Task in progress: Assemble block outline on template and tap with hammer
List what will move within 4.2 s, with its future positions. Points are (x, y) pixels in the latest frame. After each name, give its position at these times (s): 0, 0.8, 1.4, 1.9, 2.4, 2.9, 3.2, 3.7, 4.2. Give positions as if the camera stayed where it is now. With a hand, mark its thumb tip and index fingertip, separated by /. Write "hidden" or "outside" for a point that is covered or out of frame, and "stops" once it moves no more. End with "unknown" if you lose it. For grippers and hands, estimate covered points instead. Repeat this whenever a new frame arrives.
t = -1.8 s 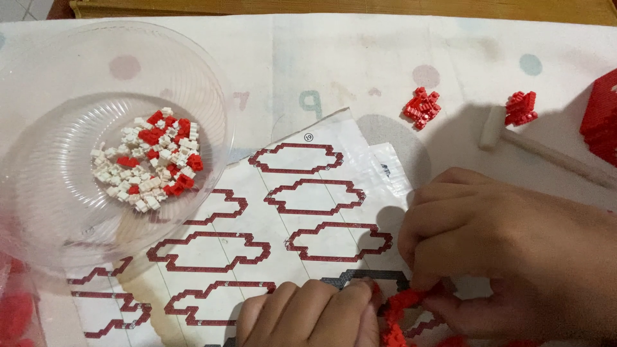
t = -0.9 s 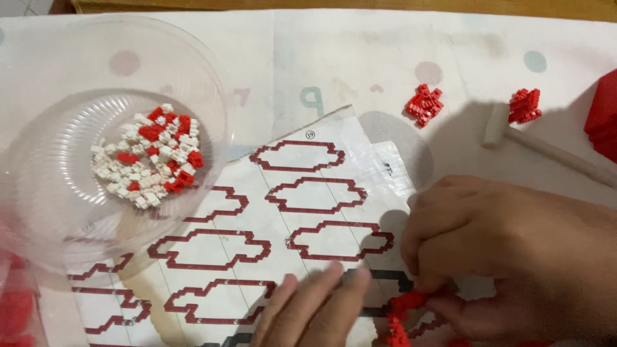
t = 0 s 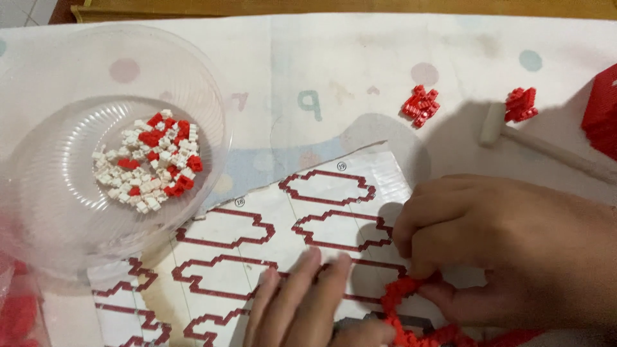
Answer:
paper instruction template sheet: (265, 281) (217, 287) stops
long stepped red block outline: (492, 287) (488, 283) (476, 268) (455, 245) (460, 246) (461, 250) (473, 241) (453, 240) (454, 237)
left hand: (394, 319)/(373, 311) (389, 326)/(375, 334) (341, 290)/(339, 298) (334, 293)/(331, 295) (345, 299)/(343, 300) (347, 304)/(341, 302) (348, 302)/(338, 303) (349, 302)/(340, 300) (349, 292)/(339, 296)
right hand: (413, 288)/(426, 284) (415, 282)/(419, 279) (410, 282)/(400, 264) (397, 257)/(379, 246) (400, 259)/(380, 243) (433, 252)/(399, 223) (513, 294)/(418, 262) (436, 287)/(379, 254) (386, 257)/(409, 248)

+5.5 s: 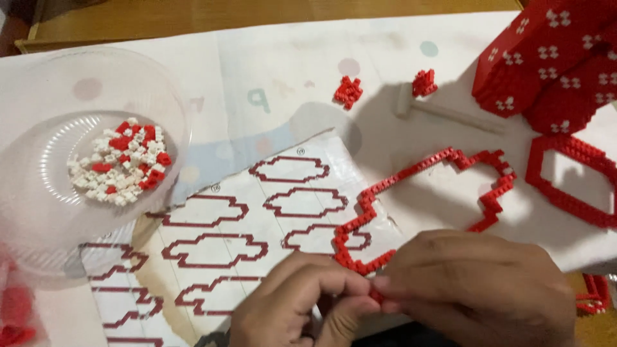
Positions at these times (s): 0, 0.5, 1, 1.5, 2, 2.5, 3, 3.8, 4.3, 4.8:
long stepped red block outline: (429, 207) (429, 207) (429, 207) (406, 187) (401, 179) (402, 185) (402, 188) (398, 182) (411, 190) (407, 187)
tiny red brick: (376, 294) (369, 279) (363, 267) (358, 257) (358, 268) (357, 272) (359, 274) (358, 265) (371, 281) (365, 273)
right hand: (385, 306)/(377, 290) (426, 337)/(401, 310) (441, 327)/(418, 303) (355, 257)/(361, 258) (352, 266)/(367, 269) (350, 272)/(366, 272) (352, 272)/(366, 271) (365, 259)/(363, 266) (386, 282)/(390, 269) (379, 275)/(377, 273)

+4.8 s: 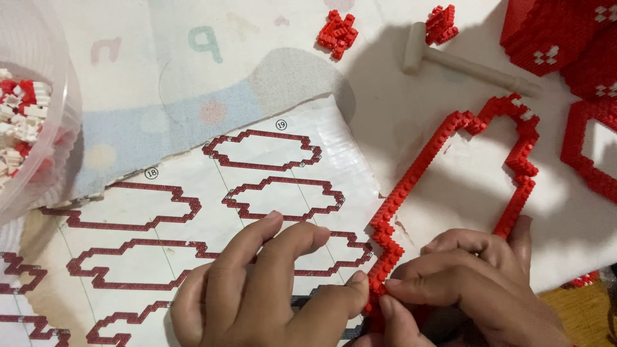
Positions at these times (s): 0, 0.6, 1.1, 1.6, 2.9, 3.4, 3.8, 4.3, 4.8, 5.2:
long stepped red block outline: (455, 200) (455, 200) (457, 200) (457, 201) (470, 207) (474, 211) (476, 217) (466, 239) stops
left hand: (358, 274)/(361, 292) (351, 277)/(363, 292) (351, 275)/(365, 291) (358, 268)/(362, 288) (374, 320)/(365, 272) (385, 334)/(369, 279) (383, 336)/(363, 273) (377, 339)/(362, 286) (395, 324)/(361, 280) (392, 325)/(362, 283)
right hand: (398, 293)/(395, 291) (401, 288)/(405, 288) (406, 287)/(415, 273) (396, 297)/(401, 309) (426, 318)/(421, 300) (416, 298)/(414, 299) (425, 308)/(419, 316) (451, 255)/(453, 233) (376, 101)/(375, 79) (359, 98)/(390, 89)

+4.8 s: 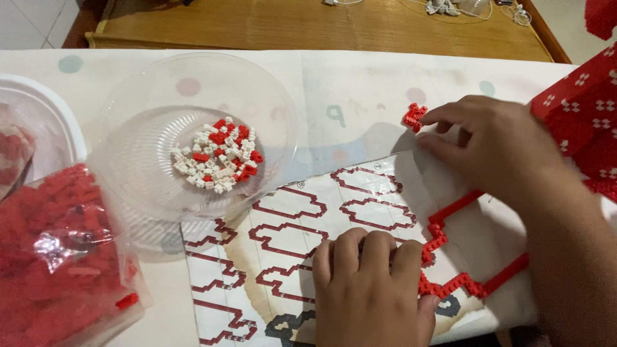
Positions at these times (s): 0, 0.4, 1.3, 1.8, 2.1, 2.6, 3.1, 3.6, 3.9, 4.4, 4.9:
long stepped red block outline: (487, 236) (487, 236) (510, 226) (513, 211) (503, 212) (503, 207) (501, 208) (503, 204) (505, 204) (506, 208) (503, 211)
tiny red brick: hidden (423, 130) (462, 238) (462, 278) (441, 284) (442, 278) (433, 278) (439, 273) (443, 268) (444, 275) (441, 283)
left hand: (432, 298)/(411, 254) (431, 297)/(412, 254) (463, 317)/(431, 263) (467, 282)/(449, 262) (438, 269)/(450, 266) (443, 262)/(448, 260) (439, 255)/(442, 256) (428, 253)/(433, 259) (435, 257)/(437, 256) (433, 253)/(438, 253) (442, 279)/(444, 274)
right hand: (425, 139)/(424, 126) (413, 136)/(434, 133) (471, 248)/(477, 241) (465, 274)/(458, 282) (470, 286)/(460, 282) (453, 272)/(446, 281) (456, 263)/(505, 257) (441, 274)/(446, 278) (445, 266)/(449, 277) (443, 264)/(449, 276) (442, 274)/(456, 278)

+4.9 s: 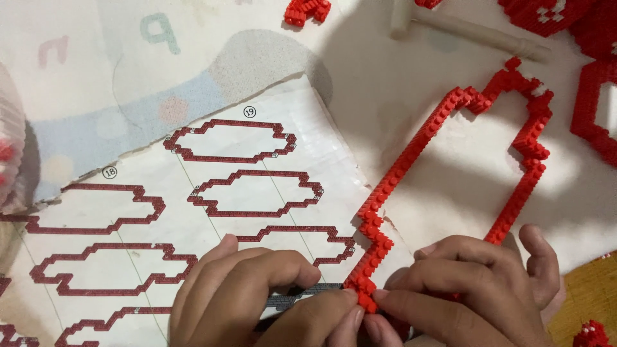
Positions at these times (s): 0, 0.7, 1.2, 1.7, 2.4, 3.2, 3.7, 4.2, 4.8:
long stepped red block outline: (452, 191) (452, 191) (454, 190) (453, 191) (455, 188) (456, 182) (454, 181) (453, 181) (464, 182)
tiny red brick: (367, 304) (370, 303) (376, 301) (373, 301) (377, 297) (381, 290) (382, 286) hidden hidden
left hand: (349, 328)/(351, 322) (360, 315)/(364, 318) (366, 317)/(374, 305) (359, 301)/(368, 298) (363, 298)/(376, 294) (367, 294)/(383, 287) (379, 293)/(370, 282) (378, 293)/(365, 275) (363, 323)/(359, 288)
right hand: (364, 298)/(394, 285) (382, 306)/(380, 305) (385, 291)/(379, 295) (379, 291)/(381, 297) (390, 282)/(387, 287) (381, 274)/(477, 261) (408, 271)/(381, 271) (381, 257)/(374, 269) (401, 294)/(375, 269)

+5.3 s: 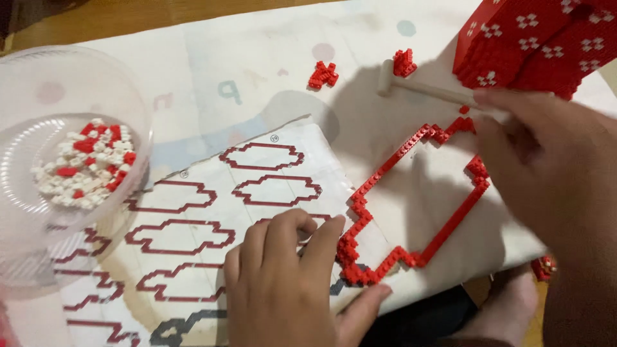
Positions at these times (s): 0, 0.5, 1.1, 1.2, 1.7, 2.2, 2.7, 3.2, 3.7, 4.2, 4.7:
small white hammer: (431, 91) (419, 91) (402, 240) (457, 249) (424, 253) (393, 258) (459, 270) (469, 269) (404, 242) (388, 132) (395, 120)
left hand: (382, 290)/(338, 225) (359, 284)/(323, 235) (364, 290)/(325, 251) (365, 290)/(326, 250) (366, 292)/(330, 256) (379, 303)/(337, 257) (378, 300)/(338, 256) (376, 296)/(339, 257) (374, 300)/(334, 260) (374, 302)/(336, 255) (347, 243)/(320, 257)
right hand: (484, 124)/(478, 104) (454, 100)/(467, 100) (453, 295)/(441, 270) (469, 308)/(456, 278) (448, 314)/(438, 286) (455, 321)/(440, 294) (478, 328)/(460, 314) (460, 335)/(455, 300) (475, 302)/(468, 282) (430, 150)/(423, 127) (465, 122)/(459, 97)

